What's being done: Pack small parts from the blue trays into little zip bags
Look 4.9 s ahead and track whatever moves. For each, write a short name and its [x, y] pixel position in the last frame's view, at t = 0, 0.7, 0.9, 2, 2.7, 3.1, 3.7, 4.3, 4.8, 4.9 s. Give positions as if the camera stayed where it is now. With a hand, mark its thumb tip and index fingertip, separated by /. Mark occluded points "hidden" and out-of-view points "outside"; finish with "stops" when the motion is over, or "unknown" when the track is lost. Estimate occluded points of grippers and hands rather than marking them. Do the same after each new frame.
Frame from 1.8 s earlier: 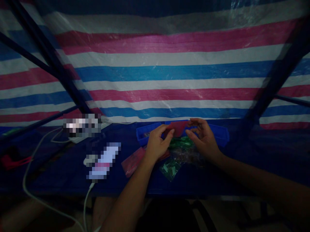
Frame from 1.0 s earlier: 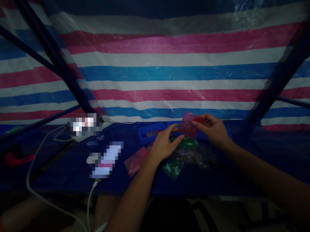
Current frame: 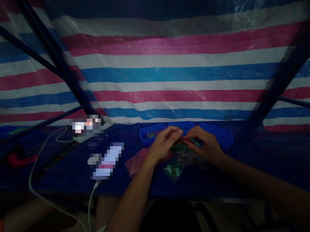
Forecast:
pink zip bag: [181, 139] [181, 134] [179, 130] [158, 132] [149, 134] stops
pink zip bag: [136, 162] [136, 162] [136, 162] [136, 162] [148, 157] [146, 157] [192, 138] stops
left hand: [183, 132]/[184, 134] [180, 135]/[180, 128] [175, 132]/[175, 127] [154, 129]/[154, 134] [150, 150]/[149, 144] [142, 154]/[142, 152] [191, 132]/[194, 131] [179, 134]/[180, 129] [179, 135]/[180, 131] [181, 137]/[180, 132]
right hand: [186, 145]/[185, 141] [188, 133]/[189, 122] [190, 130]/[190, 121] [185, 141]/[181, 135] [184, 147]/[179, 142] [184, 147]/[179, 141] [189, 139]/[187, 134] [188, 136]/[187, 131] stops

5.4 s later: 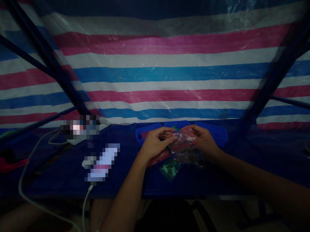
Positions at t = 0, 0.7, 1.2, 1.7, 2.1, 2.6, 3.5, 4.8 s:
pink zip bag: [183, 139] [179, 141] [180, 132] [179, 139] [178, 138] [177, 132] [177, 130] [153, 131]
left hand: [177, 138]/[176, 133] [175, 137]/[176, 133] [173, 132]/[173, 129] [176, 135]/[177, 134] [174, 133]/[173, 127] [180, 137]/[181, 131] [177, 134]/[173, 126] [150, 128]/[151, 127]
right hand: [185, 134]/[183, 131] [183, 135]/[182, 133] [184, 134]/[185, 126] [182, 136]/[184, 128] [183, 134]/[185, 131] [187, 132]/[183, 129] [187, 130]/[190, 130] [182, 137]/[180, 133]

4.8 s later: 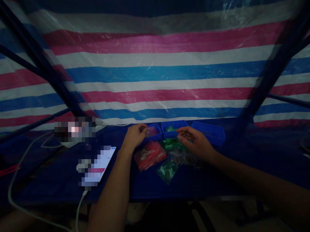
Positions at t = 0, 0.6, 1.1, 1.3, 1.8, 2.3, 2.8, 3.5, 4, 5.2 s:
green zip bag: [171, 144] [169, 143] [173, 135] [173, 135] [175, 138] [175, 138] [174, 140] [174, 137] [175, 138] [176, 134]
left hand: [147, 129]/[148, 128] [155, 129]/[156, 129] [174, 139]/[173, 125] [174, 139]/[172, 125] [178, 144]/[182, 136] [174, 140]/[179, 135] [179, 145]/[177, 126] [174, 139]/[175, 127] [179, 146]/[183, 134] [175, 140]/[177, 134]
right hand: [180, 138]/[177, 133] [177, 145]/[172, 144] [180, 138]/[179, 130] [179, 139]/[179, 132] [181, 136]/[180, 129] [182, 134]/[178, 132] [179, 138]/[178, 133] [179, 138]/[179, 132] [183, 134]/[182, 127] [183, 136]/[179, 130]

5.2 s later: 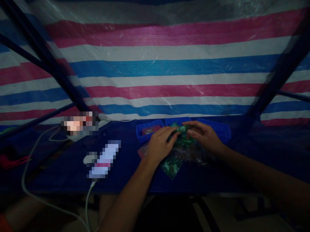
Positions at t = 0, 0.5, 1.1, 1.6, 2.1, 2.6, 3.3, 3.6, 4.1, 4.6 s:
green zip bag: [181, 130] [177, 126] [176, 126] hidden hidden hidden hidden hidden hidden hidden
left hand: [179, 136]/[181, 130] [181, 144]/[178, 136] [177, 138]/[178, 138] [179, 137]/[180, 129] [184, 144]/[184, 133] [176, 137]/[179, 134] [185, 147]/[188, 133] [178, 137]/[180, 131] [185, 146]/[185, 129] [179, 136]/[181, 134]
right hand: [187, 133]/[183, 127] [184, 131]/[180, 124] [181, 142]/[177, 137] [183, 137]/[182, 131] [184, 135]/[185, 123] [184, 135]/[182, 132] [185, 132]/[184, 131] [187, 129]/[183, 137] [186, 130]/[189, 136] [184, 134]/[183, 130]

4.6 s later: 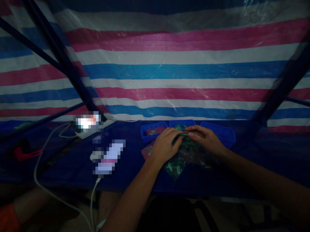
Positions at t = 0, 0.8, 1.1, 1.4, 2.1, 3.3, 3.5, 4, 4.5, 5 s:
green zip bag: [184, 137] [186, 138] [185, 136] [185, 136] [185, 134] [182, 127] [181, 127] hidden hidden hidden
green zip bag: hidden hidden hidden hidden hidden [187, 141] [185, 141] [186, 132] [187, 136] [187, 135]
left hand: [183, 138]/[185, 135] [185, 142]/[190, 133] [182, 137]/[184, 130] [189, 143]/[189, 131] [183, 138]/[188, 134] [183, 145]/[183, 140] [181, 138]/[182, 137] [187, 131]/[187, 122] [183, 138]/[189, 133] [185, 137]/[185, 123]
right hand: [189, 135]/[187, 132] [190, 132]/[190, 132] [190, 133]/[188, 135] [191, 131]/[192, 136] [191, 130]/[190, 132] [190, 133]/[188, 128] [189, 135]/[186, 131] [190, 133]/[191, 126] [191, 130]/[188, 131] [190, 133]/[189, 131]

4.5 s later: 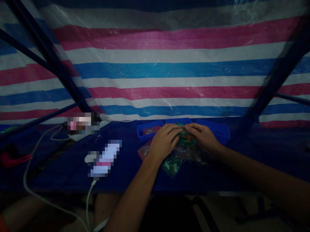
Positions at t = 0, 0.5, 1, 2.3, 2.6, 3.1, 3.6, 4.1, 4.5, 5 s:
green zip bag: [183, 134] [183, 133] [181, 135] [182, 133] [181, 130] [181, 124] [178, 125] stops
clear zip bag: hidden hidden hidden hidden hidden [184, 151] [184, 151] [181, 152] [180, 144] [182, 139]
left hand: [179, 136]/[185, 131] [181, 136]/[181, 122] [177, 136]/[181, 132] [182, 139]/[185, 131] [176, 133]/[179, 131] [178, 138]/[177, 136] [172, 137]/[177, 133] [173, 135]/[175, 132] [174, 134]/[176, 132] [177, 135]/[179, 131]
right hand: [187, 128]/[184, 130] [186, 131]/[185, 129] [185, 131]/[183, 128] [185, 131]/[185, 126] [188, 127]/[184, 127] [191, 124]/[189, 120] [182, 153]/[176, 147] [189, 161]/[175, 155] [184, 144]/[179, 141] [185, 132]/[182, 129]

